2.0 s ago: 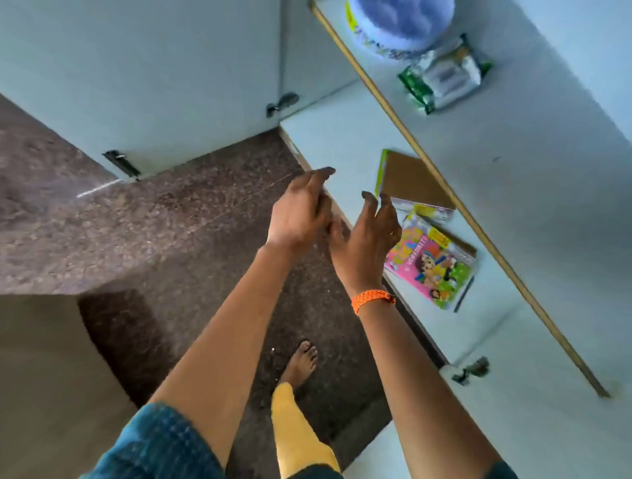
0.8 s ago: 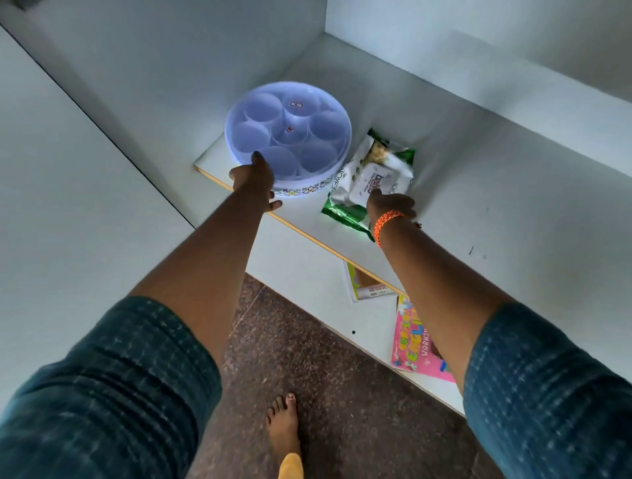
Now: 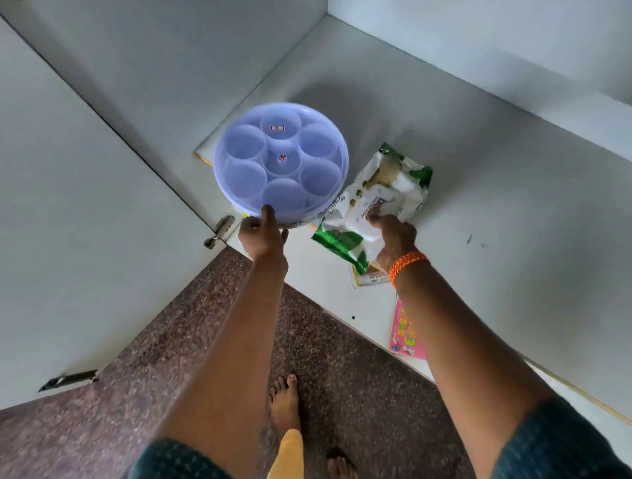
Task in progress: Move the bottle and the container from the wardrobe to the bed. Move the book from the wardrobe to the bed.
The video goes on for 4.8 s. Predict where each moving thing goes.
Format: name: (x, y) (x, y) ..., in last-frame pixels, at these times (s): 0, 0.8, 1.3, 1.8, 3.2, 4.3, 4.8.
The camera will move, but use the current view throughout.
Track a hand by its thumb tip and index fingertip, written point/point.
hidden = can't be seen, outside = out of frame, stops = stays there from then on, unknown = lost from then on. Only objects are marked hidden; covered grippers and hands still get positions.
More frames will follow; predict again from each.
round lavender plastic container: (281, 163) outside outside outside hidden hidden hidden
green and white wipes pack: (373, 208) (231, 473) outside outside hidden hidden hidden
left hand: (268, 210)/(269, 222) outside outside outside unknown
right hand: (361, 218)/(377, 220) outside outside outside unknown

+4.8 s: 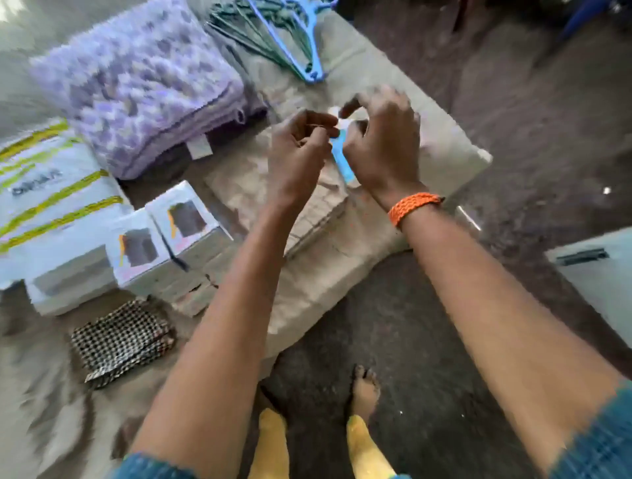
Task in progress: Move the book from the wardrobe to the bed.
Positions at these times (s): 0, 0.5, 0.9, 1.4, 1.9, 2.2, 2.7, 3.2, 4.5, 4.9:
left hand: (319, 135)/(336, 126) outside outside outside outside outside outside outside outside outside
right hand: (361, 127)/(345, 116) outside outside outside outside outside outside outside outside outside

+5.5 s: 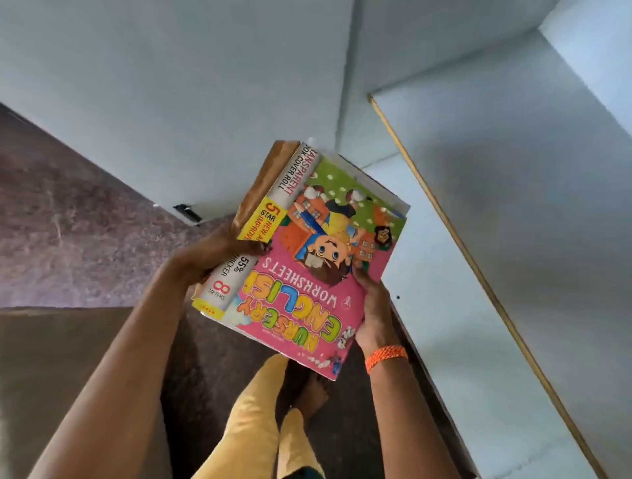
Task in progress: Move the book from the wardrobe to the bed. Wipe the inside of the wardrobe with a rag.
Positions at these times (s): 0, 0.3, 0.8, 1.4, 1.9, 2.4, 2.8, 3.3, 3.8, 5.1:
pink English worksheets book bundle: (304, 259) (174, 291) outside outside outside outside outside outside outside hidden
left hand: (252, 258)/(246, 253) (112, 340)/(99, 328) outside outside outside outside outside outside outside unknown
right hand: (322, 255)/(327, 257) (191, 296)/(199, 280) outside outside outside outside outside outside outside unknown

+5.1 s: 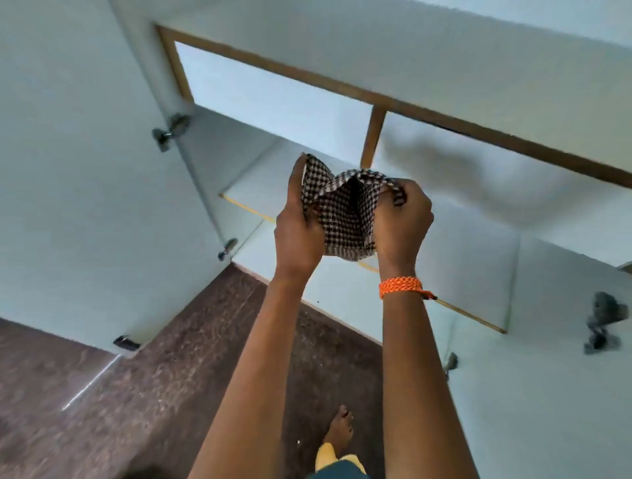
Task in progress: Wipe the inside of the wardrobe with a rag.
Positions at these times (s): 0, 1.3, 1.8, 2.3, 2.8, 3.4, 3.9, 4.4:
black and white checkered rag: (348, 209) outside outside outside outside outside outside outside
left hand: (313, 211)/(307, 157) outside outside outside (598, 102)/(613, 99) (626, 100)/(628, 81) outside outside
right hand: (392, 187)/(388, 182) outside outside outside outside outside outside outside

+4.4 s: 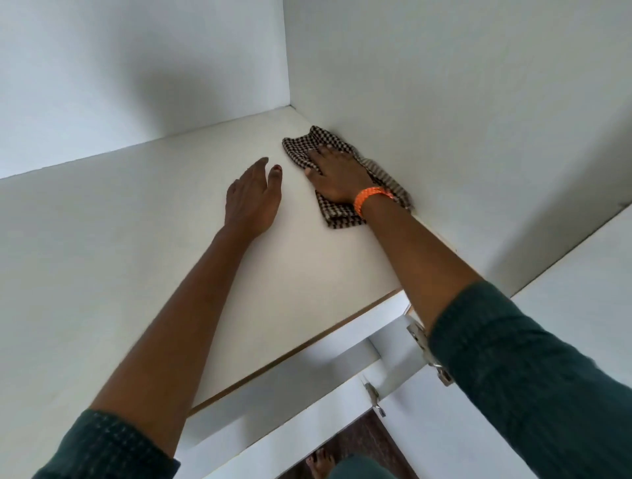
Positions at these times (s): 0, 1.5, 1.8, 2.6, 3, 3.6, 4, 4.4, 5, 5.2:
black and white checkered rag: (344, 178) (302, 132) (232, 150) (109, 184) (178, 165) (10, 213) outside outside outside outside
left hand: (274, 168)/(263, 159) (243, 158)/(243, 151) (149, 177)/(146, 167) (50, 200)/(54, 197) outside outside outside outside outside outside
right hand: (307, 169)/(311, 149) (268, 127)/(276, 113) (184, 147)/(195, 130) (56, 188)/(64, 171) (134, 159)/(174, 143) outside/(16, 185) outside outside outside outside

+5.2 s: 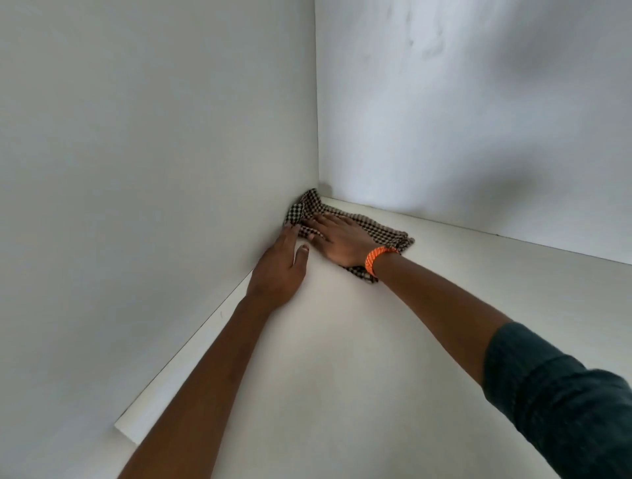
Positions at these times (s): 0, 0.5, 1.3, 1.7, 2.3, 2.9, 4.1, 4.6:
black and white checkered rag: (346, 234) (330, 269) (287, 318) (284, 471) (417, 366) (436, 290) outside outside
left hand: (302, 245)/(297, 219) (274, 245)/(260, 209) (146, 406)/(180, 353) (210, 402)/(241, 344) (343, 465)/(364, 418) (407, 381)/(395, 339) (442, 368)/(425, 331) (612, 418)/(608, 360)
right hand: (309, 232)/(307, 214) (267, 288)/(259, 265) (244, 336)/(238, 302) outside (368, 379)/(348, 337) (399, 280)/(396, 256) outside (597, 328)/(590, 295)

